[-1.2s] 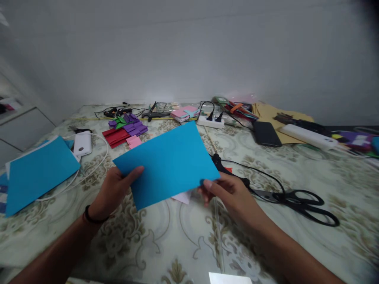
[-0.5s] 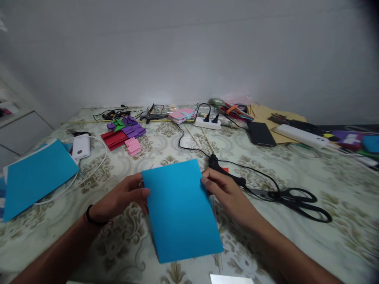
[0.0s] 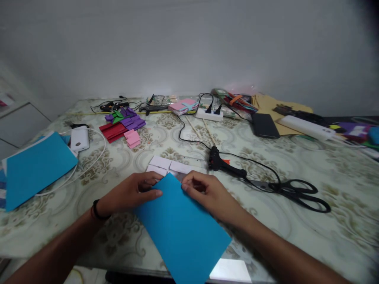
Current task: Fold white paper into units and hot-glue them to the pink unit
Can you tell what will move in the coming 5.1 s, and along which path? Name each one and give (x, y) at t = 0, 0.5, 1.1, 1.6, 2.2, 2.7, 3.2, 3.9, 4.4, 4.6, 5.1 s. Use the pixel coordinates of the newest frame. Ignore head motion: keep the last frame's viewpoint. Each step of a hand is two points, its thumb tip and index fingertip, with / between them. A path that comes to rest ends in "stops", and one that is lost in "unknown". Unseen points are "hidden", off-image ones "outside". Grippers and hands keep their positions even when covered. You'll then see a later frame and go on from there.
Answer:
blue paper sheet: (181, 229) (181, 247) (159, 200) (166, 210) (176, 229) (173, 241) (167, 243) (164, 237) (156, 220) (159, 219) (164, 237)
left hand: (163, 194)/(168, 188) (169, 199)/(171, 201) (141, 162)/(140, 165) (150, 172)/(147, 175) (162, 191)/(163, 192) (163, 201)/(165, 205) (157, 203)/(161, 205) (156, 197)/(160, 199) (149, 185)/(149, 188) (150, 185)/(150, 187) (157, 202)/(161, 205)
right hand: (182, 186)/(183, 190) (182, 210)/(183, 211) (197, 192)/(200, 193) (192, 182)/(190, 181) (186, 200)/(183, 203) (183, 207)/(181, 210) (176, 207)/(172, 209) (175, 203)/(174, 205) (192, 185)/(191, 187) (176, 190)/(177, 193) (175, 204)/(171, 207)

